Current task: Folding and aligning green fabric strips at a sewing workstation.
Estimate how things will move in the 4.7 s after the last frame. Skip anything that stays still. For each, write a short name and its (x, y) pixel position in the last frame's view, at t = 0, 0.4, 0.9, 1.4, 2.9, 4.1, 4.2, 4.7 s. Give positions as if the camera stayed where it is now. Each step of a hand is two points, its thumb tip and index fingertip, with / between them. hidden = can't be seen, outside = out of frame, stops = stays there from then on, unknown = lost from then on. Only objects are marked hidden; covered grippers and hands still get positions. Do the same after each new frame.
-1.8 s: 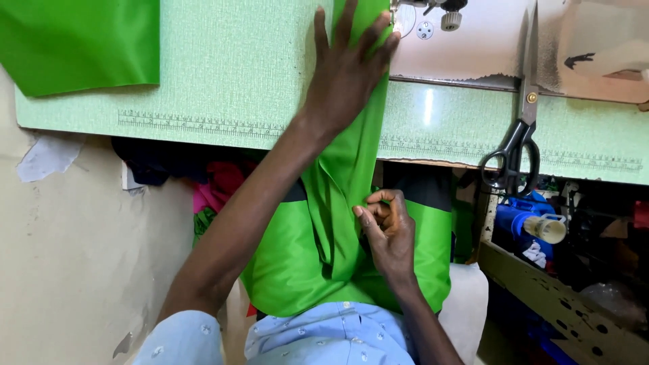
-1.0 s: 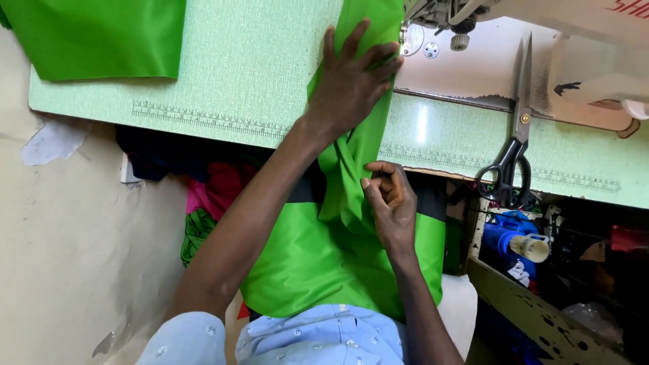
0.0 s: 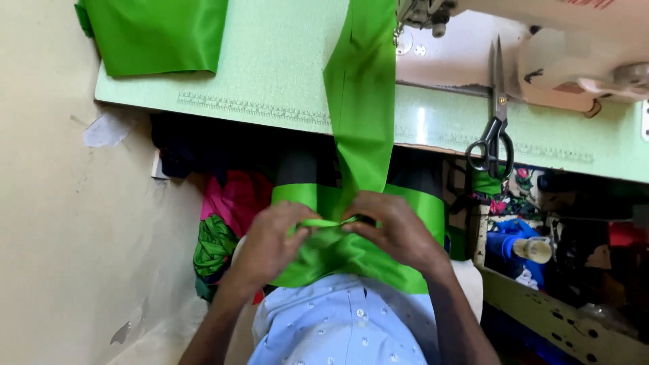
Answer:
green fabric strip: (363, 117) (345, 120) (373, 132) (374, 101) (349, 145) (357, 74) (361, 58) (366, 30)
left hand: (313, 231)/(322, 221) (426, 211)/(427, 181) (339, 174)/(334, 168) (394, 159)/(392, 99) (347, 272)/(344, 252) (364, 90)/(392, 76) (380, 111)/(390, 88) (383, 119)/(388, 102)
right hand: (349, 230)/(344, 215) (433, 201)/(431, 196) (501, 211)/(512, 210) (418, 160)/(420, 151) (349, 286)/(346, 280) (351, 216)/(350, 210) (358, 198)/(357, 193) (371, 148)/(369, 142)

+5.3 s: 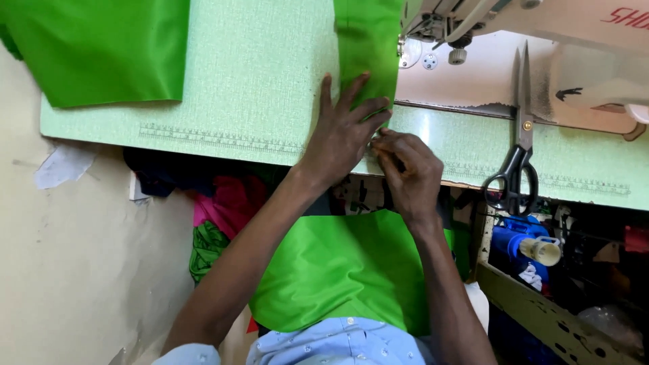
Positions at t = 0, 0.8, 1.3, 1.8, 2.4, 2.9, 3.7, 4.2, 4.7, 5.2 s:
green fabric strip: (367, 46) (384, 32) (377, 3) hidden hidden (373, 32) stops
green fabric strip with curved cutout: (345, 269) (345, 269) (345, 269) (358, 268) (370, 277) (409, 288) (342, 213) (349, 207) outside (383, 314)
left hand: (380, 127)/(389, 119) (394, 53)/(390, 36) outside (342, 134)/(339, 106) (376, 234)/(379, 224) (334, 264)/(338, 252) (334, 129)/(330, 122) (343, 103)/(344, 98) outside (407, 256)/(406, 249)
right hand: (374, 149)/(373, 148) (376, 150)/(376, 146) (379, 149)/(377, 145) (430, 243)/(441, 230) (434, 273)/(439, 269) (548, 292)/(556, 280) (383, 243)/(377, 239) (434, 138)/(446, 137) outside (410, 244)/(423, 248)

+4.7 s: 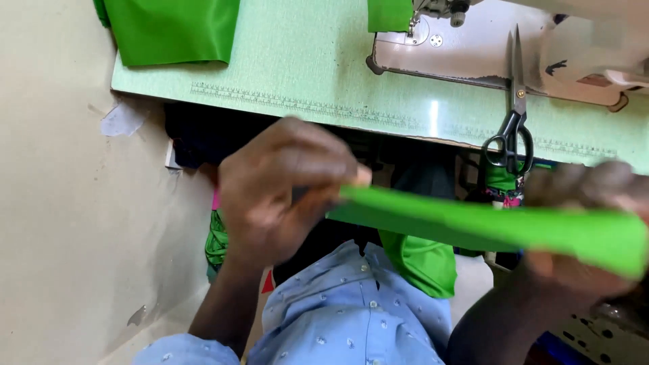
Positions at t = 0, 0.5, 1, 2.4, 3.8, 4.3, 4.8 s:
green fabric strip with curved cutout: (446, 225) (395, 211) (392, 212) (365, 169) (371, 143) (378, 129) (376, 96)
left hand: (351, 174)/(354, 165) (415, 136)/(414, 133) (411, 137)/(412, 127) (404, 86)/(408, 53) (389, 68)/(410, 49) (395, 90)/(408, 70) (400, 96)/(403, 66)
right hand: (608, 213)/(599, 201) (417, 141)/(427, 142) (427, 148)/(424, 143) (389, 163)/(394, 160) (377, 161)/(382, 145) (384, 134)/(394, 109) (366, 185)/(377, 192)

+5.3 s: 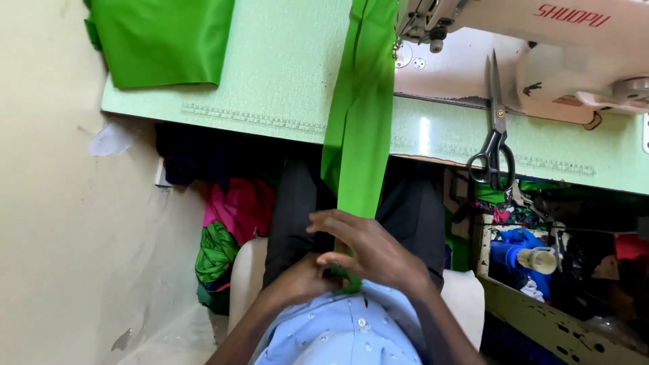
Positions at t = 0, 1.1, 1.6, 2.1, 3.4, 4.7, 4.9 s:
green fabric strip with curved cutout: (360, 137) (360, 134) (364, 114) (365, 106) (346, 130) (362, 56) (360, 52)
left hand: (342, 277)/(339, 274) (328, 173)/(329, 165) (372, 190)/(374, 188) (389, 168)/(388, 158) (372, 171)/(375, 158) (382, 132)/(388, 99) (379, 126)/(385, 103)
right hand: (320, 264)/(311, 238) (471, 165)/(470, 159) (427, 199)/(418, 195) (401, 169)/(404, 163) (335, 289)/(328, 286) (363, 180)/(359, 173) (367, 165)/(364, 160)

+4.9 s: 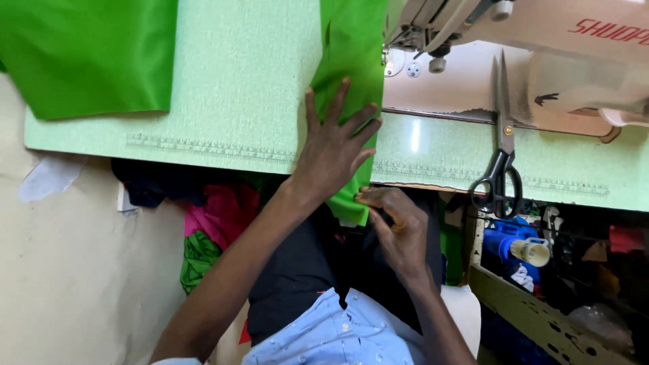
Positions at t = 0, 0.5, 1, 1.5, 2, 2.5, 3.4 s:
green fabric strip with curved cutout: (350, 71) (349, 56) (358, 41) (360, 22) outside outside (359, 11)
left hand: (374, 151)/(381, 124) (376, 146)/(381, 125) (372, 120)/(377, 116) (370, 64)/(376, 62) unknown
right hand: (361, 206)/(358, 200) (362, 174)/(361, 169) (371, 133)/(369, 129) (425, 131)/(427, 130) (426, 129)/(427, 129) (431, 139)/(433, 139) (401, 224)/(399, 214)

